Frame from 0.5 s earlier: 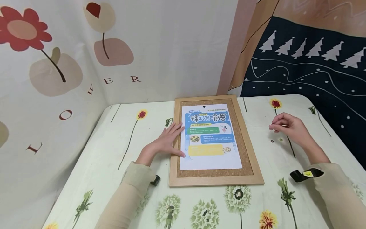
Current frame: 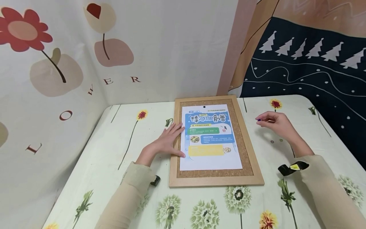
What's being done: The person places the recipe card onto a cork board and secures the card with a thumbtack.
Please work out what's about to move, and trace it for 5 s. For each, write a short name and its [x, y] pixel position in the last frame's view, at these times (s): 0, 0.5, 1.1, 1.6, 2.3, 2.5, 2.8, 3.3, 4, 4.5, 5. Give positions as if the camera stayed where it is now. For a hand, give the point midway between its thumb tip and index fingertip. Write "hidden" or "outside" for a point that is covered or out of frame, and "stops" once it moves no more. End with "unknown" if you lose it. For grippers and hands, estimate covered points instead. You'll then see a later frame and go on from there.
blue thumbtack: [259, 120] [245, 114] [233, 106] [225, 104] [223, 106] [223, 106] [223, 106] [223, 106] hidden hidden hidden
right hand: [253, 120] [242, 114] [229, 107] [220, 104] stops

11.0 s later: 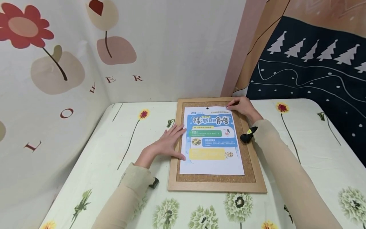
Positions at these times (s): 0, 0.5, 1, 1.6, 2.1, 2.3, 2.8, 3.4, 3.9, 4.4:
right hand: [223, 106] [224, 107] [223, 107] [223, 107] [223, 106] [225, 102] [238, 101] [259, 113] [274, 128] [283, 145]

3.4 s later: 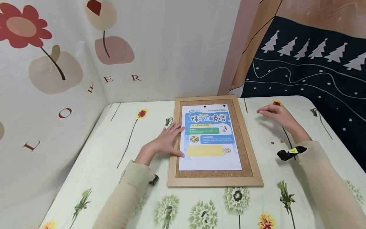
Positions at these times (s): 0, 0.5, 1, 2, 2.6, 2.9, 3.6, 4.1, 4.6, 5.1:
green thumbtack: hidden [281, 141] [281, 141] [279, 135] [273, 131] [272, 128] [262, 125] [247, 115] [233, 112] [214, 110]
right hand: [254, 111] [269, 125] [278, 140] [276, 135] [271, 130] [270, 127] [259, 124] [245, 118] [229, 112] [210, 109]

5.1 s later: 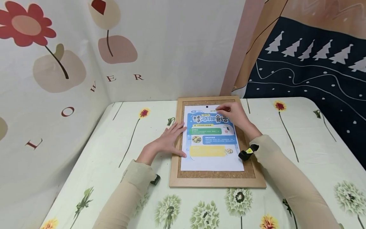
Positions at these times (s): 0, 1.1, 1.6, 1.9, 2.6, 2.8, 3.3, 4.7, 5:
green thumbtack: [217, 110] [194, 105] [189, 106] [188, 107] [188, 107] [188, 107] [188, 107] hidden hidden
right hand: [213, 110] [188, 105] [184, 105] stops

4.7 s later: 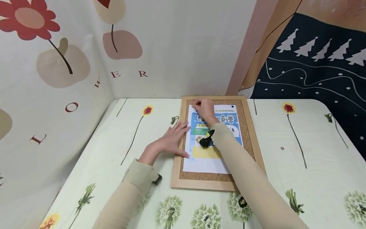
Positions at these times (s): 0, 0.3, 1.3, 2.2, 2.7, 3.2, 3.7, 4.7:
brownish metal thumbtack: [282, 148] [282, 148] [282, 148] [282, 148] [282, 148] [282, 148] [283, 147] [271, 138]
right hand: [188, 105] [188, 105] [213, 99] [257, 115] [277, 132] [282, 146] [279, 147] [270, 138]

